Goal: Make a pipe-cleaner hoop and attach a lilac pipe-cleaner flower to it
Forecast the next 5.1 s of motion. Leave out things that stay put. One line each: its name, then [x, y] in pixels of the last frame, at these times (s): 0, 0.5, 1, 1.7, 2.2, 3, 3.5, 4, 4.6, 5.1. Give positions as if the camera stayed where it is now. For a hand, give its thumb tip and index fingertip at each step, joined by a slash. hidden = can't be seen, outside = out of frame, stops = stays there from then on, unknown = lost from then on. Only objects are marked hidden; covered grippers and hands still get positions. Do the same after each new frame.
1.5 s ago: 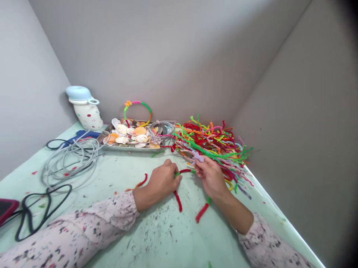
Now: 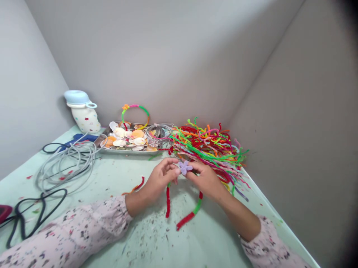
lilac pipe-cleaner flower: [184, 167] [179, 174] [179, 173] [184, 180] [184, 180] [183, 177] [184, 178] [185, 178] [187, 169] [186, 171]
red and green pipe-cleaner hoop: [185, 194] [182, 200] [181, 202] [184, 208] [183, 207] [182, 205] [183, 205] [182, 205] [182, 197] [181, 199]
left hand: [180, 169]/[180, 164] [181, 169]/[178, 173] [180, 169]/[176, 173] [187, 175]/[182, 178] [186, 173]/[180, 175] [185, 170]/[179, 172] [185, 171]/[179, 173] [187, 172]/[179, 174] [186, 177]/[185, 172] [182, 176]/[184, 174]
right hand: [184, 171]/[180, 171] [183, 178]/[175, 170] [184, 175]/[181, 169] [185, 179]/[185, 182] [181, 177]/[181, 180] [186, 179]/[181, 178] [185, 179]/[184, 184] [187, 180]/[188, 184] [190, 174]/[192, 176] [188, 174]/[188, 178]

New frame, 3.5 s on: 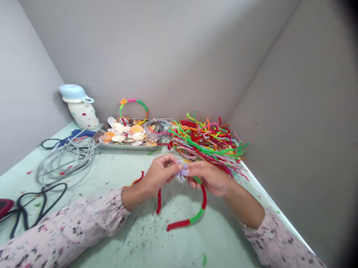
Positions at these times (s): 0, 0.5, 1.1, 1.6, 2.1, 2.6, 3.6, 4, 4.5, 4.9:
lilac pipe-cleaner flower: [183, 171] [184, 172] [186, 163] [185, 165] [184, 164] [185, 161] [183, 162] [183, 161] [180, 164] [180, 163]
red and green pipe-cleaner hoop: [182, 198] [182, 198] [181, 190] [180, 192] [178, 190] [177, 187] [176, 189] stops
left hand: [184, 165]/[178, 167] [186, 166]/[178, 167] [185, 170]/[184, 166] [181, 170]/[184, 168] [176, 170]/[179, 168] [184, 166]/[182, 172] [184, 167]/[183, 173] [183, 168]/[183, 172] [180, 168]/[181, 172] [178, 168]/[179, 170]
right hand: [184, 173]/[183, 177] [187, 174]/[187, 177] [189, 168]/[191, 169] [187, 168]/[187, 172] [189, 170]/[185, 168] [187, 166]/[186, 168] [184, 166]/[184, 165] [184, 166]/[185, 165] [182, 168]/[180, 164] [181, 167]/[180, 161]

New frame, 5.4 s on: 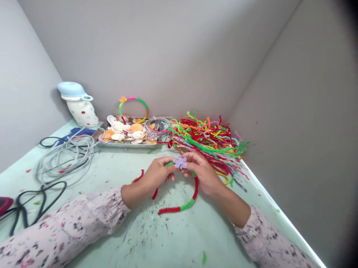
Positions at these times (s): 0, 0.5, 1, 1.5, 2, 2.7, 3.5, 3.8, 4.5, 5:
lilac pipe-cleaner flower: [181, 162] [181, 164] [181, 162] [181, 163] [185, 167] [186, 167] [186, 170] [183, 168] [179, 165] [179, 164]
red and green pipe-cleaner hoop: [176, 187] [178, 188] [179, 188] [178, 189] [179, 191] [180, 193] [179, 195] [177, 193] [178, 191] [176, 190]
left hand: [181, 167]/[182, 168] [181, 167]/[181, 168] [183, 164]/[181, 167] [183, 166]/[183, 166] [183, 171]/[185, 173] [184, 172]/[185, 174] [184, 173]/[185, 176] [184, 170]/[181, 176] [178, 169]/[179, 173] [174, 168]/[176, 171]
right hand: [184, 164]/[183, 159] [184, 163]/[185, 162] [186, 165]/[186, 163] [186, 165]/[183, 164] [189, 171]/[185, 167] [190, 170]/[189, 166] [189, 175]/[188, 171] [185, 173]/[183, 169] [183, 169]/[181, 167] [183, 169]/[180, 167]

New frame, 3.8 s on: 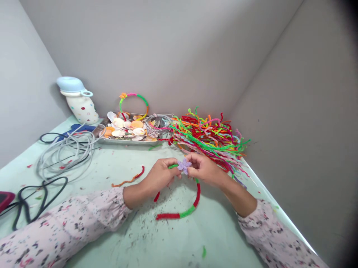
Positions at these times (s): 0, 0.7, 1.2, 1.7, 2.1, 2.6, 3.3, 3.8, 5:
lilac pipe-cleaner flower: [183, 166] [180, 163] [180, 162] [182, 162] [182, 164] [186, 157] [182, 162] [182, 162] [184, 160]
red and green pipe-cleaner hoop: [178, 191] [179, 189] [177, 188] [177, 189] [177, 191] [183, 181] [181, 181] [183, 179] [198, 171]
left hand: [184, 168]/[182, 174] [179, 166]/[179, 171] [175, 166]/[176, 169] [180, 170]/[180, 172] [178, 172]/[178, 172] [180, 159]/[182, 163] [180, 166]/[178, 173] [178, 167]/[175, 173] [180, 165]/[180, 165]
right hand: [186, 171]/[184, 167] [183, 167]/[181, 165] [184, 167]/[180, 165] [183, 166]/[181, 165] [183, 168]/[182, 167] [187, 160]/[187, 162] [182, 165]/[183, 168] stops

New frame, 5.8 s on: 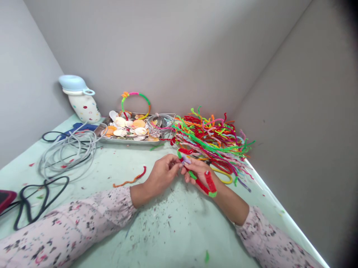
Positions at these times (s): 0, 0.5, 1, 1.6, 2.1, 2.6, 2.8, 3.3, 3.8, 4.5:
red and green pipe-cleaner hoop: [197, 173] [197, 173] [194, 174] [185, 178] [180, 178] [182, 177] [182, 178] [175, 181] [178, 184] [177, 184]
left hand: [182, 164]/[181, 166] [183, 164]/[181, 166] [183, 164]/[181, 166] [182, 164]/[180, 168] [181, 163]/[178, 166] [183, 164]/[180, 169] [183, 164]/[180, 168] [177, 155]/[178, 158] [184, 162]/[180, 164] [182, 160]/[183, 161]
right hand: [184, 165]/[183, 167] [184, 166]/[183, 167] [184, 165]/[183, 166] [183, 164]/[182, 165] [182, 163]/[181, 165] [183, 165]/[182, 166] [184, 165]/[182, 166] [189, 161]/[188, 161] [191, 160]/[189, 161] [183, 164]/[185, 162]

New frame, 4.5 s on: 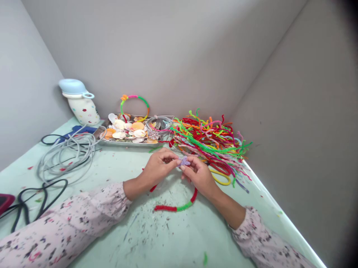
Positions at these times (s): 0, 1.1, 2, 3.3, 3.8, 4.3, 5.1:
right hand: [181, 166]/[183, 163] [181, 165]/[179, 166] [185, 159]/[179, 164] [187, 160]/[182, 162] [189, 161]/[186, 159] [182, 166]/[183, 158] [187, 166]/[184, 161]

